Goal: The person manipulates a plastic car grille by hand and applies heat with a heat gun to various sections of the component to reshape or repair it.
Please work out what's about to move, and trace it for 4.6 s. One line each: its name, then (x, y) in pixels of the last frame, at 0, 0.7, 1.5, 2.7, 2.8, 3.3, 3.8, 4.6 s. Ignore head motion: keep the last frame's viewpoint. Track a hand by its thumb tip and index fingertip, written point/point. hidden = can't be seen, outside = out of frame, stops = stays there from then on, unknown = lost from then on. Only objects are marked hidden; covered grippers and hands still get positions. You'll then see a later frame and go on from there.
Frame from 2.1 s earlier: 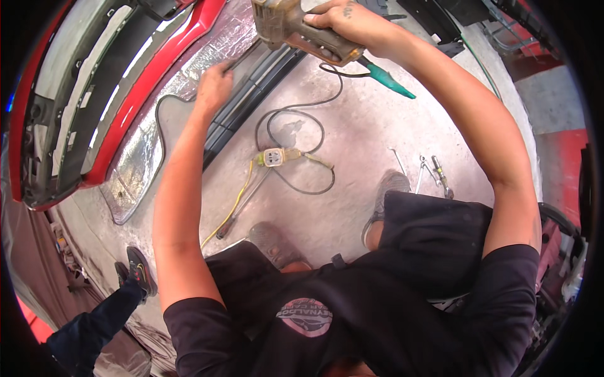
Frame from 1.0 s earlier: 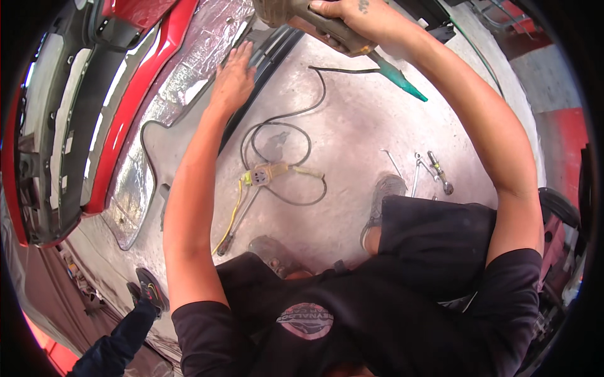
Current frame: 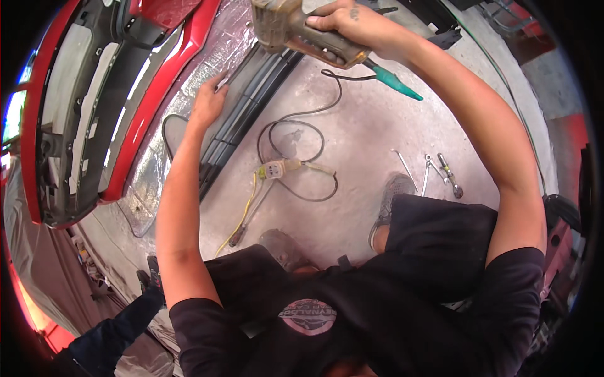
dusty corded heat gun: (294, 28) (264, 50) (263, 45) (325, 27) (319, 32) (315, 49) (312, 22) (301, 10)
black plastic car grille: (236, 99) (242, 110) (219, 121) (230, 109) (228, 108) (241, 105) (233, 98) (229, 94)
left hand: (228, 82)/(227, 68) (234, 97)/(230, 90) (266, 97)/(256, 73) (275, 80)/(271, 50) (270, 80)/(267, 52) (225, 128)/(220, 109) (197, 127)/(191, 122) (182, 147)/(179, 142)
right hand: (314, 19)/(315, 36) (277, 41)/(282, 52) (277, 34)/(281, 42) (344, 21)/(342, 34) (334, 27)/(331, 38) (327, 53)/(324, 54) (319, 24)/(317, 29) (303, 5)/(310, 16)

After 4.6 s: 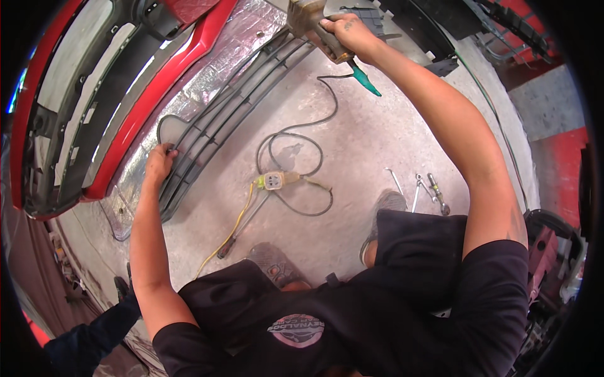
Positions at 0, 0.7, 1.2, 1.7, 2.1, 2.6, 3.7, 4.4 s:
dusty corded heat gun: (314, 26) (306, 30) (300, 33) (240, 90) (234, 95) (238, 91) (240, 101) (285, 67)
black plastic car grille: (226, 104) (212, 125) (215, 123) (211, 126) (213, 125) (215, 126) (210, 125) (226, 119)
left hand: (174, 153)/(171, 147) (165, 170)/(163, 163) (164, 174)/(161, 167) (182, 141)/(184, 131) (197, 136)/(192, 116) (203, 133)/(199, 110) (182, 138)/(182, 130) (196, 134)/(196, 124)
right hand: (318, 22)/(321, 34) (316, 26)/(314, 35) (306, 30)/(306, 39) (255, 87)/(257, 92) (249, 95)/(252, 100) (252, 91)/(258, 103) (254, 104)/(259, 110) (298, 76)/(297, 69)

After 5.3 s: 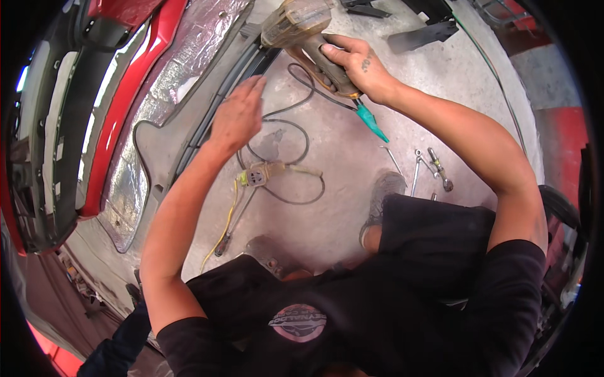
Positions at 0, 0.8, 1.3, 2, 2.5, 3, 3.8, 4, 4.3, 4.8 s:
dusty corded heat gun: (307, 36) (327, 34) (312, 37) (313, 36) (332, 30) (336, 30) (352, 24) (347, 12) (336, 18) (326, 25)
black plastic car grille: (215, 99) (221, 91) (219, 101) (219, 100) (225, 92) (224, 98) (232, 87) (223, 91) (208, 95) (223, 102)
left hand: (257, 102)/(260, 76) (264, 88)/(255, 61) (259, 95)/(255, 69) (269, 94)/(244, 65) (276, 95)/(265, 63) (277, 94)/(264, 65) (286, 76)/(277, 46) (287, 74)/(277, 45) (242, 65)/(238, 51) (240, 62)/(233, 61)
right hand: (326, 46)/(319, 44) (348, 43)/(336, 43) (330, 48)/(320, 47) (336, 47)/(324, 47) (354, 41)/(342, 41) (360, 42)/(349, 44) (372, 30)/(360, 30) (370, 22)/(359, 22) (361, 27)/(347, 29) (353, 33)/(339, 35)

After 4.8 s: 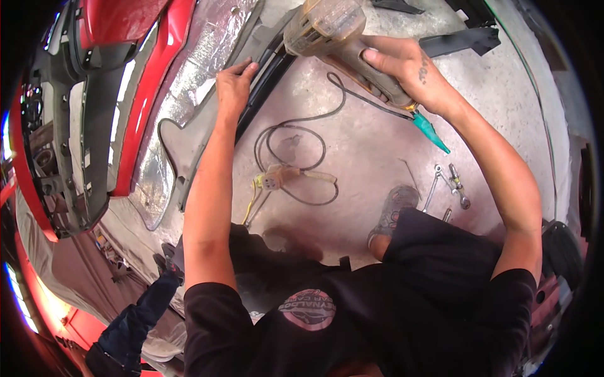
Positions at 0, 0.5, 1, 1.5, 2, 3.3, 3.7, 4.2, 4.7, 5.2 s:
dusty corded heat gun: (336, 40) (355, 43) (353, 24) (357, 32) (350, 33) (341, 54) (343, 37) (342, 46) (320, 39) (314, 39)
black plastic car grille: (240, 106) (247, 94) (250, 78) (256, 78) (253, 72) (255, 84) (256, 80) (241, 92) (233, 94) (232, 98)
left hand: (255, 64)/(249, 60) (266, 49)/(261, 54) (265, 38)/(246, 38) (264, 41)/(253, 41) (267, 16)/(261, 31) (267, 23)/(263, 36) (264, 16)/(255, 29) (225, 119)/(216, 102) (208, 105)/(205, 95) (213, 105)/(209, 94)
right hand: (365, 52)/(353, 48) (382, 56)/(369, 50) (379, 42)/(367, 36) (386, 50)/(373, 42) (379, 52)/(364, 45) (368, 68)/(357, 60) (370, 54)/(358, 47) (365, 58)/(353, 48) (338, 41)/(330, 42) (332, 52)/(328, 49)

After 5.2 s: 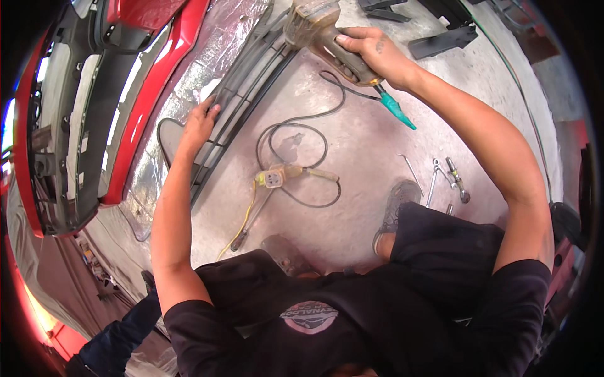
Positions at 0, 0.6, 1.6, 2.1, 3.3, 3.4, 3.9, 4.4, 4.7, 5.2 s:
dusty corded heat gun: (321, 34) (316, 31) (314, 31) (313, 44) (303, 34) (306, 22) (307, 21) (314, 14) (309, 17) (293, 35)
black plastic car grille: (236, 99) (234, 86) (238, 94) (232, 108) (202, 127) stops
left hand: (217, 104)/(213, 95) (204, 96)/(199, 92) (211, 107)/(209, 98) (216, 142)/(208, 116) (164, 163)/(158, 151) stops
right hand: (337, 43)/(331, 45) (336, 34)/(329, 39) (327, 32)/(327, 40) (327, 48)/(327, 49) (322, 29)/(319, 38) (323, 23)/(324, 29) (316, 17)/(317, 23) (323, 13)/(325, 20) (323, 13)/(322, 28) (310, 28)/(308, 38)

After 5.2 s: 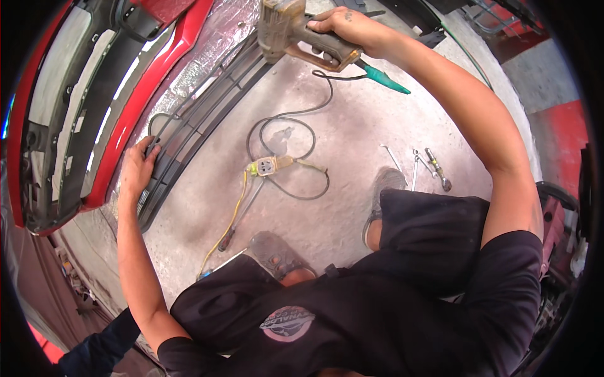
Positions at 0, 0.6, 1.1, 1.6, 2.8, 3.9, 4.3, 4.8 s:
dusty corded heat gun: (294, 32) (290, 35) (296, 33) (304, 31) (332, 56) (329, 77) stops
black plastic car grille: (203, 113) (194, 115) (193, 126) (195, 119) (203, 105) (211, 149) (219, 163) (218, 153)
left hand: (157, 147)/(152, 138) (158, 144)/(153, 136) (158, 146)/(153, 139) (156, 144)/(150, 137) (154, 149)/(149, 143) (180, 260)/(149, 210) (233, 81)/(227, 94) (250, 75)/(236, 82)
right hand: (310, 26)/(306, 35) (306, 30)/(308, 41) (312, 31)/(311, 38) (324, 30)/(320, 39) (359, 68)/(348, 51) (251, 84)/(242, 88) (248, 108)/(245, 111) (250, 92)/(244, 99)

